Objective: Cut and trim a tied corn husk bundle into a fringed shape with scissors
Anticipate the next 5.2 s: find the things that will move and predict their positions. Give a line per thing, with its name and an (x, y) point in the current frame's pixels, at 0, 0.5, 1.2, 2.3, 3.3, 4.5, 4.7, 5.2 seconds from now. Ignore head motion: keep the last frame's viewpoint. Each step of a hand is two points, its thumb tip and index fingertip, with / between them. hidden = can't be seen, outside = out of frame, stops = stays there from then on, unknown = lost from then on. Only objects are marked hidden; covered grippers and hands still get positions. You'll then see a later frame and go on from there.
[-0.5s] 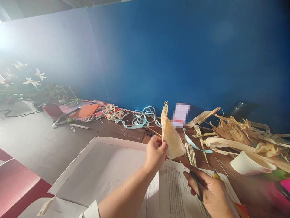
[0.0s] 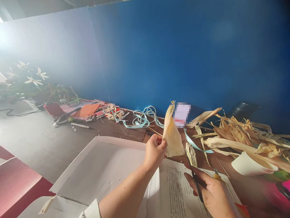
tied corn husk bundle: (172, 133) (173, 133) (175, 133) (180, 135) (179, 133) (185, 130) (186, 131) (188, 136)
left hand: (166, 139)/(164, 143) (166, 140)/(164, 143) (167, 140)/(165, 143) (176, 144)/(170, 143) (173, 150)/(169, 152) (168, 143)/(166, 143) (168, 145)/(167, 145) (170, 146)/(170, 146)
right hand: (186, 175)/(184, 169) (186, 176)/(185, 166) (187, 175)/(184, 165) (190, 174)/(187, 166) (190, 175)/(187, 170) (188, 177)/(185, 170) (188, 178)/(185, 174) (188, 176)/(189, 179)

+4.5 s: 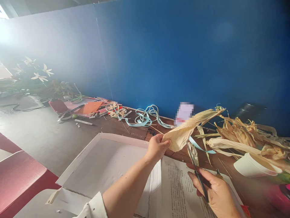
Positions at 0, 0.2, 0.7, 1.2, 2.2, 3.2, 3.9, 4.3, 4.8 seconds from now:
tied corn husk bundle: (188, 130) (189, 130) (191, 135) (195, 139) (196, 139) (196, 138) (195, 137) (195, 136) (183, 129)
left hand: (171, 142)/(168, 142) (171, 144)/(169, 144) (173, 144)/(173, 145) (178, 150)/(177, 150) (174, 145)/(171, 145) (174, 146)/(173, 145) (175, 146)/(173, 145) (174, 148)/(172, 146) (175, 153)/(172, 147)
right hand: (190, 175)/(187, 169) (190, 176)/(187, 173) (190, 175)/(190, 178) (192, 172)/(190, 166) (190, 174)/(192, 179) (190, 175)/(196, 183) (191, 176)/(196, 184) (192, 175)/(197, 187) (185, 175)/(183, 166)

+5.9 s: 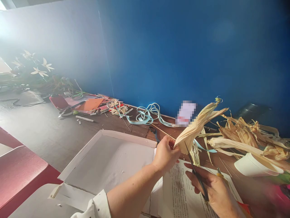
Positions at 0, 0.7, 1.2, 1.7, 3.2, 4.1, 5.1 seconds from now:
tied corn husk bundle: (193, 129) (190, 128) (185, 129) (183, 130) (184, 133) (186, 135) (182, 138)
left hand: (179, 149)/(175, 147) (178, 149)/(174, 145) (177, 148)/(173, 145) (178, 149)/(174, 146) (183, 155)/(179, 150) (186, 158)/(182, 154) (188, 151)/(185, 150)
right hand: (188, 173)/(184, 166) (188, 174)/(184, 167) (189, 173)/(186, 166) (191, 174)/(187, 166) (192, 172)/(189, 163) stops

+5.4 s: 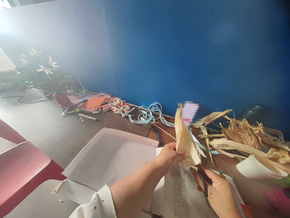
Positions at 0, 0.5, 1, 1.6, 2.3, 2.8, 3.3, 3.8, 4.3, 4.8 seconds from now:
tied corn husk bundle: (184, 140) (183, 141) (184, 141) (182, 134) (192, 130) (192, 132) stops
left hand: (192, 155)/(190, 151) (194, 158)/(192, 154) (195, 158)/(191, 154) (187, 151)/(185, 148) (180, 141)/(174, 143) (181, 143)/(174, 143) (180, 143)/(177, 144) stops
right hand: (192, 172)/(191, 164) (192, 173)/(191, 168) (192, 172)/(192, 170) (194, 173)/(191, 168) (201, 179)/(191, 172) (194, 181)/(187, 169) (192, 179)/(188, 168) (194, 173)/(191, 170) stops

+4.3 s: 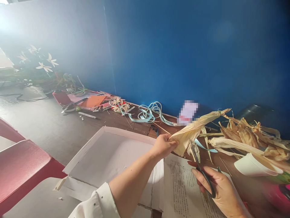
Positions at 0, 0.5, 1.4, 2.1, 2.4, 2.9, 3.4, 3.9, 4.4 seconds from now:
tied corn husk bundle: (192, 131) (191, 131) (188, 130) (187, 129) (187, 129) (183, 129) (186, 126) (176, 123) (179, 131)
black-handled scissors: (200, 170) (200, 169) (200, 170) (199, 170) (199, 170) (196, 171) (193, 173) (192, 171) (196, 171)
left hand: (179, 143)/(179, 143) (179, 142)/(177, 143) (176, 140)/(175, 141) (176, 141)/(174, 141) (176, 141)/(174, 141) (175, 141)/(170, 138) (176, 140)/(171, 139) (176, 138)/(170, 139) (180, 144)/(174, 145)
right hand: (191, 172)/(190, 168) (191, 172)/(189, 167) (191, 173)/(187, 165) (190, 172)/(186, 167) (191, 172)/(186, 167) (189, 172)/(184, 165) (185, 173)/(180, 167) (184, 171)/(180, 165) (188, 168)/(185, 163)

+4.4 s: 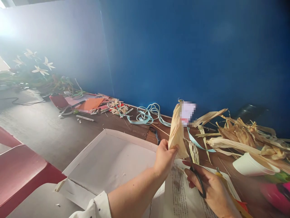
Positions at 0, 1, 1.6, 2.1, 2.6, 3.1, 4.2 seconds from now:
left hand: (178, 146)/(172, 147) (178, 140)/(176, 139) (179, 141)/(176, 140) (179, 141)/(176, 140) (180, 142)/(176, 141) (180, 143)/(176, 141) (178, 141)/(172, 141)
right hand: (187, 170)/(184, 165) (185, 168)/(184, 168) (186, 166)/(183, 163) (187, 167)/(184, 164) (187, 167)/(184, 164) (186, 167)/(187, 170) (186, 170)/(189, 178)

